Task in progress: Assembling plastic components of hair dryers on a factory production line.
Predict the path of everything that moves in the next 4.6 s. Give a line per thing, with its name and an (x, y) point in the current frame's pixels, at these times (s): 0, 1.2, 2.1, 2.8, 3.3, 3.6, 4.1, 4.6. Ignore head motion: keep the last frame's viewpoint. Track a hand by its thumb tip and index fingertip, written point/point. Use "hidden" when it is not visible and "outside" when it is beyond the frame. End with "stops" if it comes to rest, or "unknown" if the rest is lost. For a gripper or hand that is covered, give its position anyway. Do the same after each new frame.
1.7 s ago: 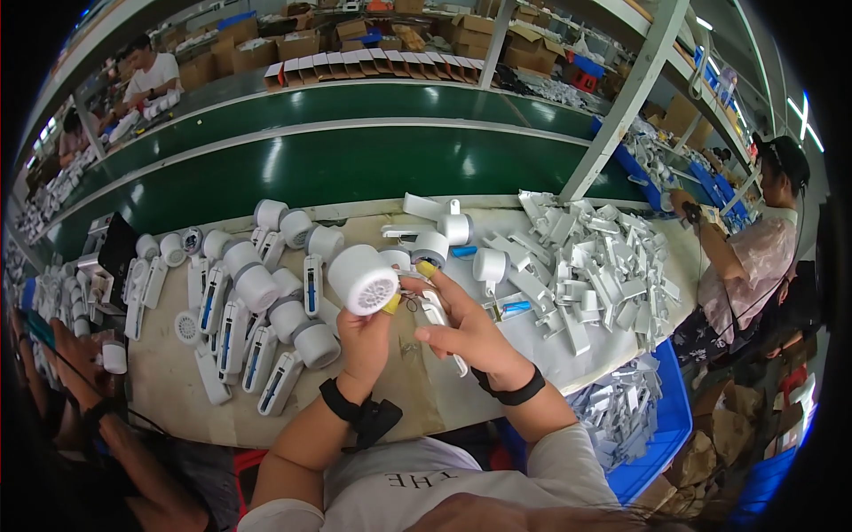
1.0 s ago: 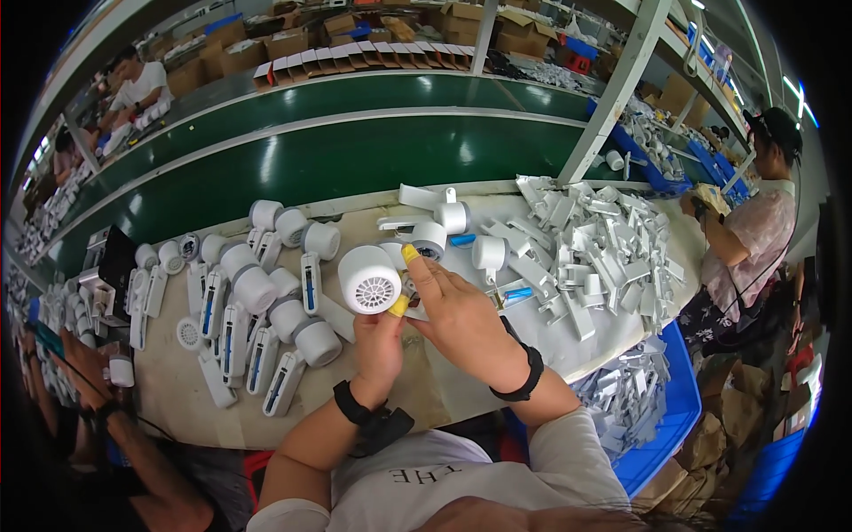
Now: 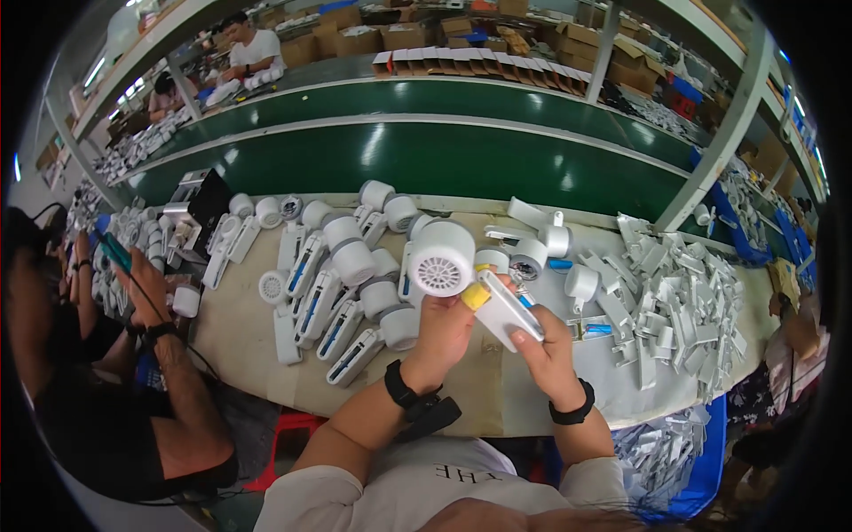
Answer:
white hair dryer body with blue battery: (469, 277) (490, 282) (500, 289) (480, 290) (489, 293) (493, 292) (486, 285) (472, 280)
white slotted handle cover: (507, 313) (491, 302) (509, 306) (502, 303) (508, 305) (507, 314) (497, 315) (495, 307)
left hand: (481, 290)/(488, 267) (459, 272)/(483, 269) (465, 284)/(484, 266) (467, 289)/(467, 263) (471, 294)/(482, 269) (468, 296)/(481, 271) (461, 282)/(478, 273) (459, 274)/(483, 271)
right hand: (515, 332)/(518, 327) (493, 338)/(516, 297) (534, 309)/(532, 306) (525, 315)/(524, 320) (530, 320)/(529, 309) (528, 336)/(527, 320) (509, 339)/(517, 330) (502, 334)/(510, 316)

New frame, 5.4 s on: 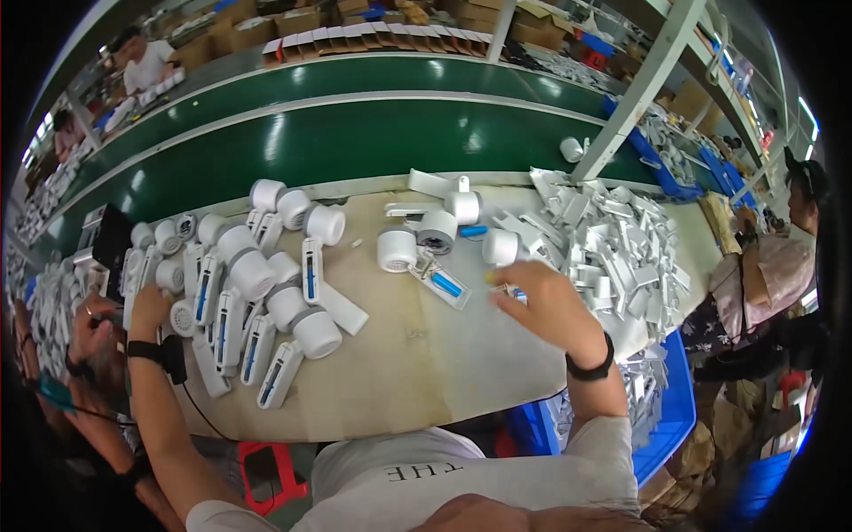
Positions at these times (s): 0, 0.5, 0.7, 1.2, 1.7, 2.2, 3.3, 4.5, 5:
white hair dryer body with blue battery: (502, 258) (505, 265) (513, 235) (436, 278) (450, 286) (445, 296) (439, 303) (432, 314) (407, 293)
left hand: (167, 297)/(160, 291) (388, 350)/(390, 318) (438, 326)/(425, 265) (380, 271)/(416, 274) (428, 321)/(432, 290) (401, 296)/(428, 299) (423, 323)/(427, 311) (425, 344)/(420, 326) (400, 306)/(413, 291)
right hand: (499, 300)/(500, 282) (491, 263)/(505, 230) (507, 235)/(524, 191) (477, 274)/(463, 220) (490, 288)/(481, 219) (486, 300)/(474, 228) (478, 313)/(468, 237) (453, 333)/(433, 270) (522, 285)/(535, 268)

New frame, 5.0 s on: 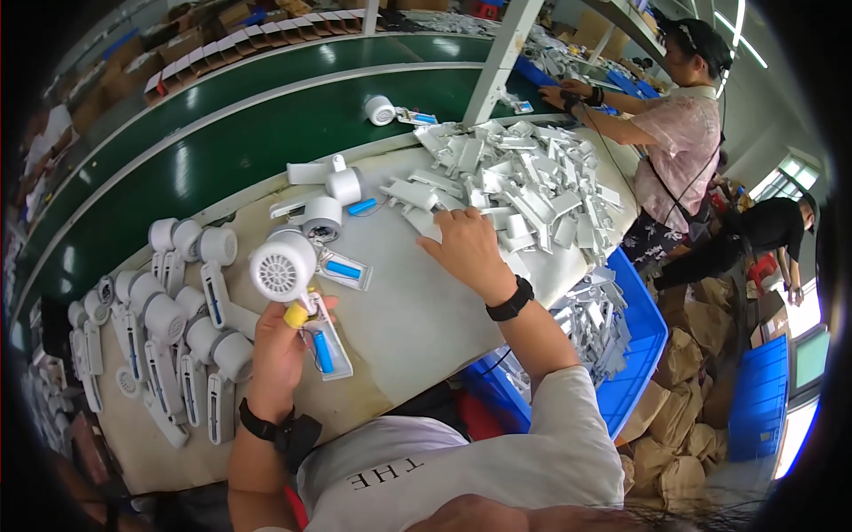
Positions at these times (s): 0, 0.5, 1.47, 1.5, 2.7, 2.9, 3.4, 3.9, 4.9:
white hair dryer body with blue battery: (297, 293) (281, 288) (271, 295) (271, 295) (253, 301) (238, 305) (214, 294) (106, 351) (111, 357)
white slotted handle cover: hidden (413, 274) (328, 330) (327, 330) (293, 303) (290, 303) (250, 326) (184, 356) (118, 386)
white hair dryer body with blue battery: (393, 113) (393, 113) (393, 113) (393, 113) (393, 113) (393, 113) (393, 113) (313, 132) (250, 269)
left hand: (295, 308)/(307, 287) (282, 298)/(290, 277) (284, 306)/(278, 281) (284, 307)/(278, 282) (265, 306)/(251, 280) (243, 312)/(236, 283) (210, 313)/(197, 282) (107, 366)/(99, 359) (277, 271)/(281, 258)
right hand: (428, 245)/(437, 224) (424, 265)/(401, 259) (338, 342)/(317, 304) (337, 342)/(315, 304) (302, 319)/(292, 265) (311, 323)/(307, 296) (319, 342)/(318, 321) (350, 138)/(349, 121) (313, 301)/(314, 254)

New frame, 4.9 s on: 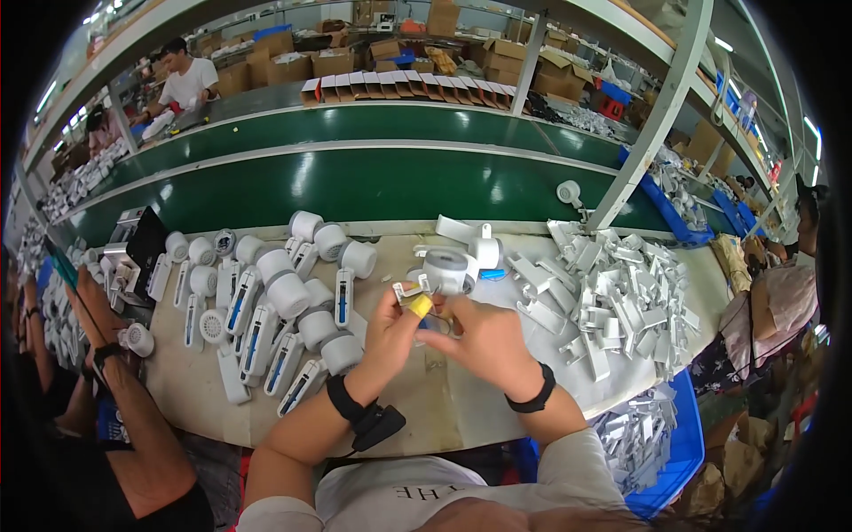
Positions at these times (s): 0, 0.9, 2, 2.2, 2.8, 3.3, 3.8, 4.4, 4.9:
white hair dryer body with blue battery: (434, 285) (434, 317) (434, 317) (410, 296) (393, 292) (372, 293) (372, 289) (151, 233) (182, 287)
white slotted handle cover: hidden hidden hidden (531, 303) (431, 316) (410, 307) (401, 316) hidden hidden
white hair dryer body with blue battery: (574, 198) (574, 198) (574, 198) (574, 198) (574, 198) (574, 198) (574, 198) (574, 198) (508, 192)
left hand: (419, 297)/(425, 288) (415, 330)/(416, 324) (426, 327)/(436, 330) (406, 305)/(426, 302) (398, 302)/(404, 291) (383, 301)/(384, 281) (378, 299)/(389, 276) (163, 244)/(157, 240) (157, 272)/(152, 262)
right hand: (436, 333)/(454, 295) (463, 327)/(463, 270) (493, 289)/(485, 276) (532, 310)/(539, 289) (435, 331)/(437, 280) (416, 320)/(430, 272) (437, 332)/(437, 322) (501, 262)/(499, 252) (526, 214)/(528, 204)

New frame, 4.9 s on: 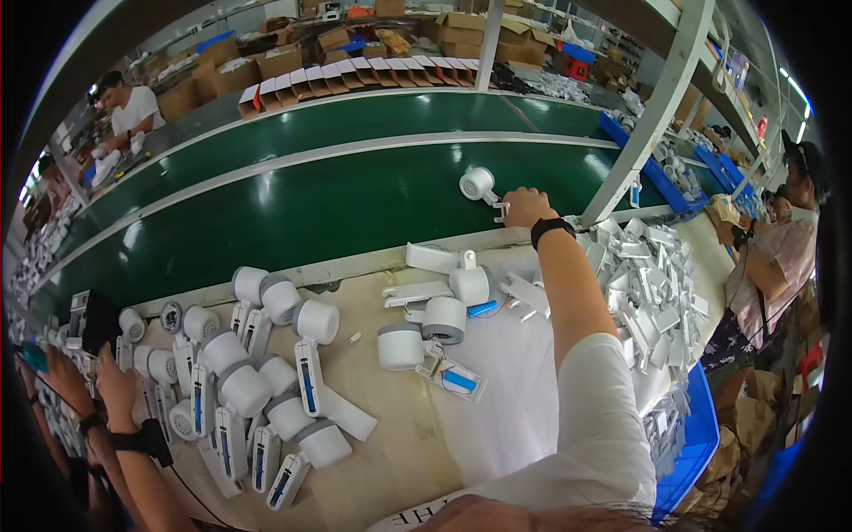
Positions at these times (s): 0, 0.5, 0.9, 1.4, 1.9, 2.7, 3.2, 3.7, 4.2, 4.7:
white hair dryer body with blue battery: (490, 194) (440, 384) (426, 521) outside outside (372, 501) (379, 512) (415, 495) (521, 474) (401, 482)
left hand: (121, 358)/(114, 347) (401, 346)/(408, 316) (401, 386)/(398, 375) (357, 382)/(354, 371) (334, 404)/(326, 386) (396, 404)/(393, 396) (407, 414)/(391, 399) (419, 425)/(401, 407) (426, 419)/(425, 411) (408, 396)/(423, 380)
right hand: (512, 213)/(513, 200) (440, 304)/(439, 277) (441, 406)/(462, 374) (397, 464)/(393, 369) (430, 423)/(378, 402) (451, 380)/(441, 359) (462, 414)/(451, 359) (454, 424)/(432, 378) (456, 414)/(451, 359) (600, 381)/(618, 375)

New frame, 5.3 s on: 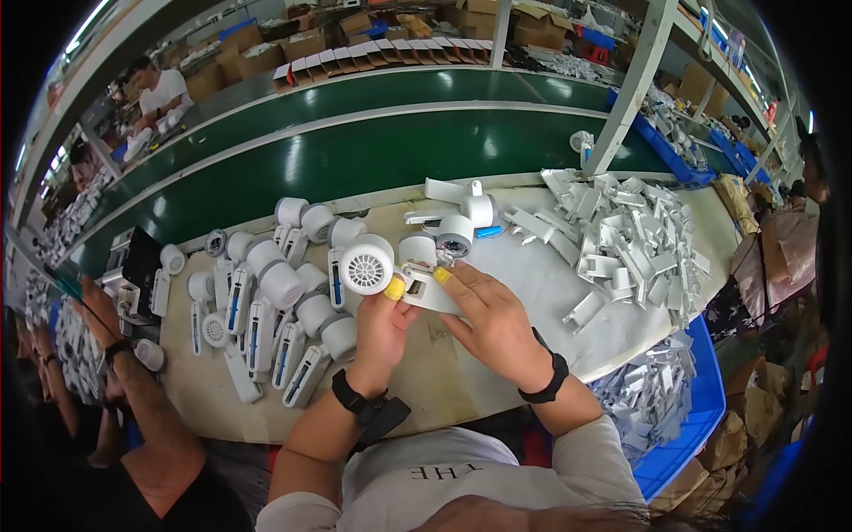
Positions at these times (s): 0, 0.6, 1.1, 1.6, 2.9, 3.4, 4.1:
white hair dryer body with blue battery: (389, 275) (327, 295) (272, 266) (165, 304) (167, 314) (167, 314) hidden
white slotted handle cover: (431, 293) (409, 298) (340, 296) hidden (158, 340) hidden hidden
white hair dryer body with blue battery: (419, 254) (419, 254) (419, 254) (419, 254) (427, 305) (439, 292) (438, 297)
left hand: (393, 283)/(402, 267) (381, 282)/(382, 258) (310, 283)/(308, 255) (158, 316)/(153, 313) (383, 281)/(419, 294) (416, 304)/(417, 301) (433, 325)/(416, 308)
right hand: (453, 317)/(450, 276) (442, 306)/(440, 304) (430, 355)/(432, 335) (472, 274)/(479, 256) (442, 328)/(438, 238) (464, 299)/(463, 242) (475, 315)/(442, 260)

